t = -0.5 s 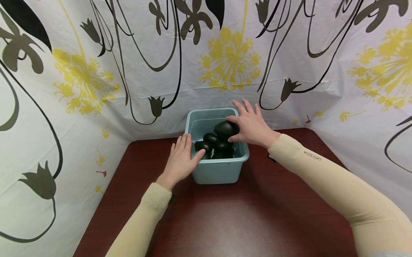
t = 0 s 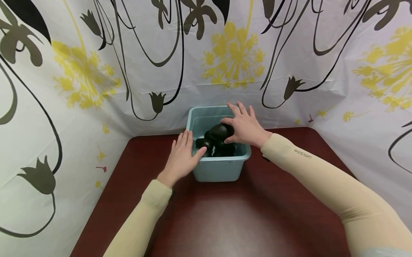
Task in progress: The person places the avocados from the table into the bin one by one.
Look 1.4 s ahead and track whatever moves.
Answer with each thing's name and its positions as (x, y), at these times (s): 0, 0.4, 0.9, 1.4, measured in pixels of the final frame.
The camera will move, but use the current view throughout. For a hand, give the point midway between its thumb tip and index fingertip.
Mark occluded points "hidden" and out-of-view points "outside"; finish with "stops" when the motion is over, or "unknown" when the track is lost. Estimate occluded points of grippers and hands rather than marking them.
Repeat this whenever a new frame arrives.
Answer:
dark green avocado: (222, 132) (219, 136) (210, 145) (210, 145)

